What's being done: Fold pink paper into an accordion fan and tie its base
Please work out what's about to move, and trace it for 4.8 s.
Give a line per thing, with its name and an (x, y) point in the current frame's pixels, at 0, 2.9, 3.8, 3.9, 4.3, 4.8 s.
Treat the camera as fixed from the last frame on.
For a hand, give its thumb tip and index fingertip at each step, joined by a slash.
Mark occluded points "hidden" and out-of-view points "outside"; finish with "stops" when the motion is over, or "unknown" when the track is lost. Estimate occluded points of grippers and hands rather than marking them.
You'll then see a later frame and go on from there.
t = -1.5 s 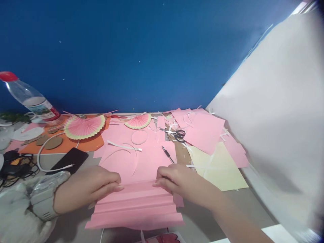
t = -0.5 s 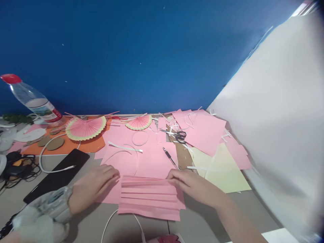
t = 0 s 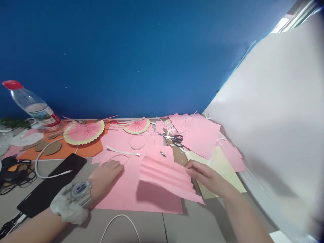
pleated pink paper with yellow edges: (168, 178) (134, 192) (133, 187) (133, 186) (133, 184) (133, 187)
left hand: (123, 170)/(122, 174) (132, 175)/(130, 181) (124, 176)/(120, 179) (121, 176)/(118, 179) (110, 176)/(113, 182) (103, 183)/(114, 183)

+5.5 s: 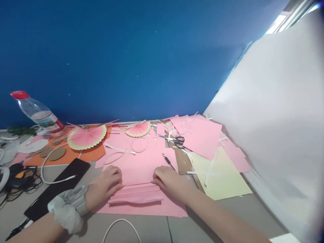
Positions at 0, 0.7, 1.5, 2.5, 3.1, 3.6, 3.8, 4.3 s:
pleated pink paper with yellow edges: (137, 193) (140, 185) (139, 168) (137, 176) (135, 172) (135, 192) (136, 166) (137, 183)
left hand: (123, 183)/(120, 187) (109, 189)/(116, 182) (126, 172)/(133, 171) (130, 184)/(132, 178) (125, 175)/(128, 177) (129, 180)/(122, 182) (119, 168)/(120, 173) (120, 193)/(127, 193)
right hand: (156, 179)/(157, 182) (170, 181)/(166, 184) (150, 170)/(146, 172) (143, 181)/(143, 175) (142, 175)/(144, 176) (144, 177)/(148, 179) (151, 170)/(149, 172) (152, 193)/(150, 193)

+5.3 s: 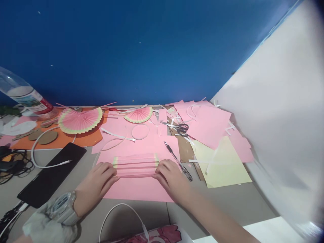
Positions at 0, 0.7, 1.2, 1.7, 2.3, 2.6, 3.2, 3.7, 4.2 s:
pleated pink paper with yellow edges: (136, 167) (135, 166) (136, 165) (137, 165) (137, 187) (138, 191) (136, 195) (136, 192) (137, 181)
left hand: (117, 178)/(117, 178) (116, 172)/(115, 172) (123, 179)/(124, 172) (122, 167)/(122, 166) (136, 171)/(133, 178) (137, 174)/(139, 175) (131, 176)/(115, 185) (120, 177)/(117, 184) (124, 180)/(125, 170)
right hand: (154, 174)/(157, 175) (157, 171)/(157, 170) (157, 172)/(154, 173) (155, 163)/(156, 164) (142, 171)/(152, 174) (142, 175)/(152, 178) (151, 175)/(159, 180) (155, 177)/(163, 181) (152, 166)/(154, 171)

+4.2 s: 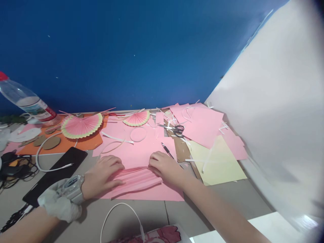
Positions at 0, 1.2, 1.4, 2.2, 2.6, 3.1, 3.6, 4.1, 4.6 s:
left hand: (124, 180)/(125, 171) (119, 173)/(122, 176) (118, 172)/(122, 176) (121, 174)/(123, 175) (120, 172)/(121, 177) (119, 174)/(120, 178) (120, 175)/(120, 178) (119, 175)/(121, 177) (109, 180)/(119, 179)
right hand: (150, 166)/(152, 171) (149, 171)/(152, 171) (152, 169)/(152, 172) (150, 172)/(152, 172) (150, 171)/(152, 172) (148, 177)/(152, 172) (145, 186)/(150, 172) (153, 171)/(152, 174) (160, 177)/(152, 174)

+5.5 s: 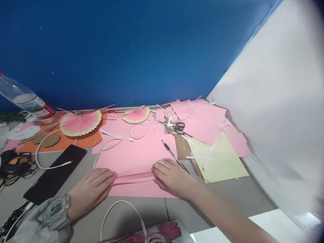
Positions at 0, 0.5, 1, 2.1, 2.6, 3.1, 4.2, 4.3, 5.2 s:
pleated pink paper with yellow edges: (134, 179) (133, 180) (134, 182) (137, 174) (137, 162) (138, 177) (135, 180) stops
left hand: (109, 185)/(118, 178) (110, 190)/(116, 178) (115, 182)/(116, 176) (126, 179)/(127, 173) (118, 167)/(126, 165) (123, 183)/(130, 180) (106, 189)/(118, 185) (109, 188)/(120, 184) (123, 184)/(123, 185)
right hand: (154, 179)/(153, 172) (157, 181)/(153, 174) (154, 172)/(156, 171) (158, 169)/(156, 172) (155, 163)/(150, 163) (153, 179)/(150, 179) (160, 181)/(155, 181) (158, 181)/(153, 181) (147, 180)/(150, 181)

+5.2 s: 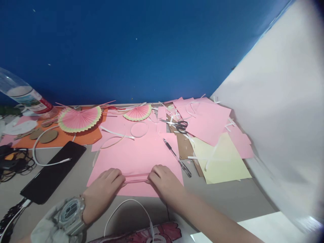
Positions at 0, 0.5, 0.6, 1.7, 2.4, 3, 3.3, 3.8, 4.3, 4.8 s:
left hand: (123, 183)/(124, 184) (124, 183)/(128, 183) (128, 184)/(132, 183) (145, 182)/(146, 182) (149, 178)/(148, 179) (132, 180)/(133, 182) (121, 182)/(120, 183) (117, 183)/(114, 183) (117, 183)/(114, 182) (115, 178)/(113, 179)
right hand: (148, 180)/(151, 180) (153, 182)/(150, 181) (150, 183)/(148, 182) (162, 182)/(157, 181) (160, 177)/(161, 177) (156, 178)/(157, 179) (156, 177)/(157, 179) (158, 176)/(157, 179) (158, 176)/(158, 178) (159, 171)/(160, 175)

